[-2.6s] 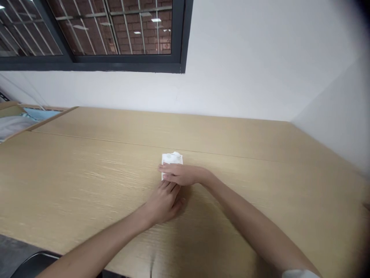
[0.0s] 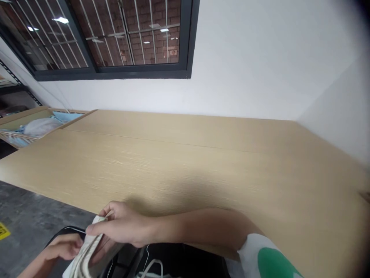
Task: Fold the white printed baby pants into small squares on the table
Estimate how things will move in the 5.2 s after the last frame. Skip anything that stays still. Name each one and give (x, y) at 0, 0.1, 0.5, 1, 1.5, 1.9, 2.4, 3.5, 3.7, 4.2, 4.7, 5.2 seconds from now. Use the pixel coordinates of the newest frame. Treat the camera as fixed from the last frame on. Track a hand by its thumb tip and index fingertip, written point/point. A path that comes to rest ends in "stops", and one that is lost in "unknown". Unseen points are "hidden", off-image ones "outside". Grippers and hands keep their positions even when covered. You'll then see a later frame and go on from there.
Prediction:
white printed baby pants: (88, 251) (90, 248) (101, 241) (163, 202) (175, 193) (174, 175) (173, 169) (173, 163) (175, 167) (174, 167) (172, 168) (163, 170)
right hand: (76, 244)/(96, 220) (82, 232)/(99, 216) (106, 255)/(108, 205) (183, 181)/(177, 179) (199, 149)/(195, 151) (196, 142)/(194, 142) (199, 141)/(195, 140) (196, 139)/(194, 140) (196, 139)/(194, 140) (196, 139)/(194, 140) (194, 135)/(194, 134) (171, 131)/(173, 128)

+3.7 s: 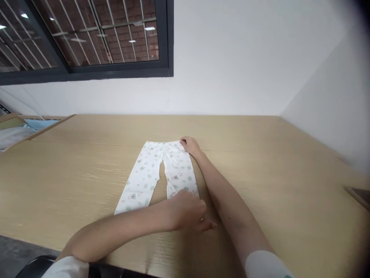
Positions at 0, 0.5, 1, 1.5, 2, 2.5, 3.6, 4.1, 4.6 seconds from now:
white printed baby pants: (158, 176) (157, 175) (154, 178) (143, 181) (141, 183) (142, 175) (155, 191) (154, 198) (149, 194)
left hand: (220, 227)/(196, 222) (197, 215)/(189, 221) (174, 214)/(184, 217) (130, 217)/(133, 222) (123, 217)/(121, 216) (142, 234)/(138, 224) (155, 240)/(157, 231) unknown
right hand: (182, 141)/(179, 142) (181, 141)/(180, 143) (179, 138)/(179, 135) (154, 135)/(156, 131) (139, 142)/(140, 139) (109, 232)/(103, 211) (149, 159)/(145, 151) (158, 250)/(154, 247) (164, 220)/(156, 223)

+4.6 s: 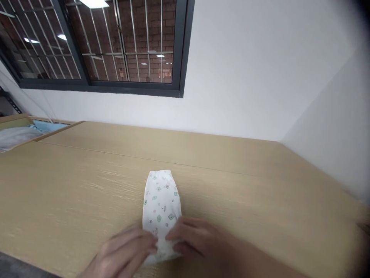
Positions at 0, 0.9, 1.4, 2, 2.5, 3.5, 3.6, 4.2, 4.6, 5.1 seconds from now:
white printed baby pants: (161, 212) (160, 197) (161, 194) (160, 195) (160, 185) (160, 174) (161, 177) (161, 177) (165, 170) (171, 181)
left hand: (147, 256)/(159, 244) (172, 229)/(166, 206) (172, 240)/(166, 215) (151, 219)/(158, 215) (152, 203)/(153, 197) (164, 188)/(163, 172) (165, 189)/(159, 171) (163, 192)/(153, 171) (155, 174)/(155, 171) (166, 189)/(165, 180)
right hand: (177, 244)/(168, 247) (158, 187)/(153, 176) (151, 203)/(143, 191) (163, 196)/(158, 189) unknown

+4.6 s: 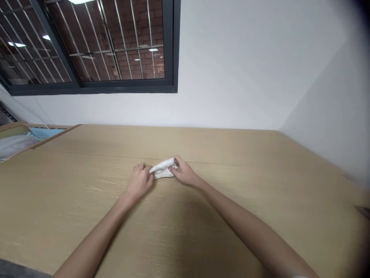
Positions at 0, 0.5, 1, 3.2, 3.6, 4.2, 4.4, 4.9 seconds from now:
white printed baby pants: (164, 168) (170, 179) (168, 175) outside outside (140, 256) (165, 233) (163, 199)
left hand: (153, 173)/(154, 171) (166, 187)/(164, 179) (177, 207)/(180, 194) unknown
right hand: (171, 168)/(169, 162) (173, 164)/(177, 160) (157, 195)/(148, 190) outside unknown

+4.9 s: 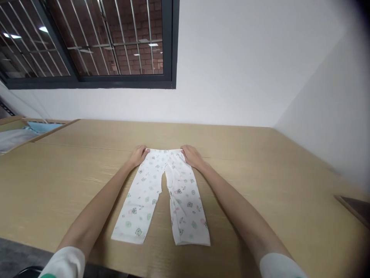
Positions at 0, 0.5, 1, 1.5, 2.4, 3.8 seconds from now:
white printed baby pants: (160, 189) (160, 188) (160, 187) (159, 185) (157, 183) (142, 180)
left hand: (149, 149)/(147, 152) (151, 149)/(149, 152) (157, 147)/(155, 151) (216, 248)/(201, 233) (189, 219)/(189, 234) (139, 242)/(137, 226)
right hand: (183, 151)/(181, 150) (183, 149)/(181, 150) (184, 150)/(181, 150) (183, 150)/(180, 150) (181, 144)/(180, 141) (106, 229)/(97, 212)

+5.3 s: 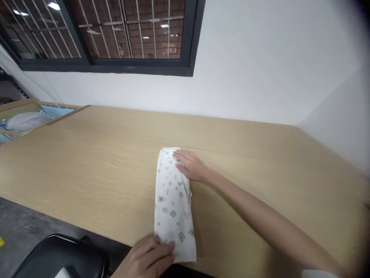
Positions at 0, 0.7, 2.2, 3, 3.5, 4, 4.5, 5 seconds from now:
white printed baby pants: (173, 203) (175, 179) (171, 171) (171, 169) (171, 162) (169, 156) (170, 151) (171, 157)
left hand: (168, 267)/(175, 256) (167, 170)/(169, 169) (182, 209)/(176, 188) (162, 193)/(167, 186) (160, 166)/(158, 170) (159, 156)/(156, 153) (171, 160)/(170, 148) (171, 168)/(162, 153)
right hand: (176, 165)/(170, 157) (186, 172)/(179, 170) (162, 174)/(155, 163) (173, 166)/(168, 158) unknown

